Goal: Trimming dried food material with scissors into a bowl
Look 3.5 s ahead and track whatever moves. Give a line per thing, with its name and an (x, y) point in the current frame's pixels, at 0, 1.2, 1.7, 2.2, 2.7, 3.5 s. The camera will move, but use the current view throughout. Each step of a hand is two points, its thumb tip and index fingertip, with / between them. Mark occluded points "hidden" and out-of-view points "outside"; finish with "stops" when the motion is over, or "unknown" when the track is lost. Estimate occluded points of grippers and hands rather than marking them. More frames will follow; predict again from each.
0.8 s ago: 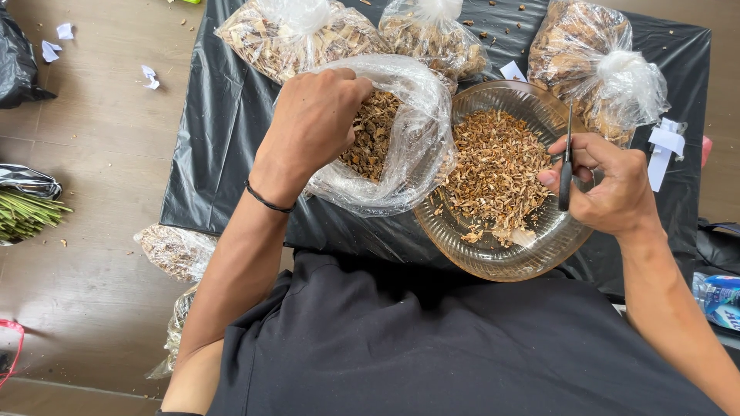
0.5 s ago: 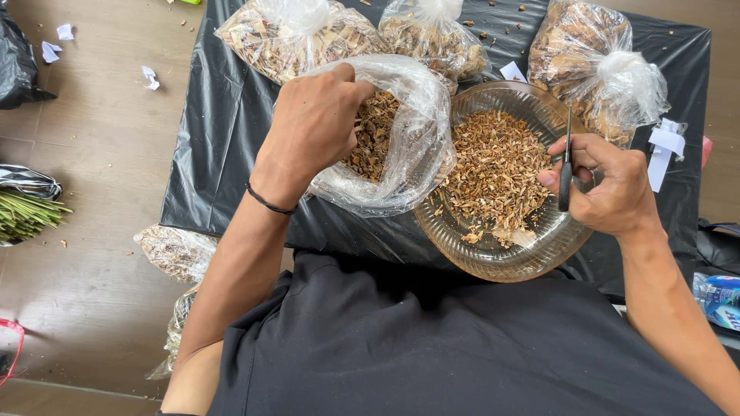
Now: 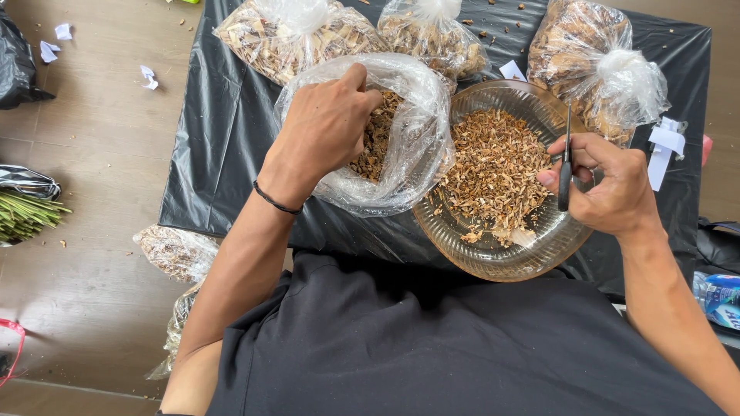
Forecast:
black-handled scissors: (567, 165) (564, 166) (538, 202) (508, 207) stops
small brown dried food piece: hidden hidden (453, 139) (487, 173) (491, 174) (498, 167)
left hand: (352, 108)/(353, 121) (361, 102)/(370, 109) (443, 142)/(450, 152) (480, 179)/(485, 180) (481, 177)/(487, 179) (490, 173)/(490, 166)
right hand: (541, 175)/(553, 158) (538, 177)/(552, 165) (516, 224)/(519, 190) (494, 229)/(501, 213) (495, 227)/(501, 217) (498, 222)/(500, 215)

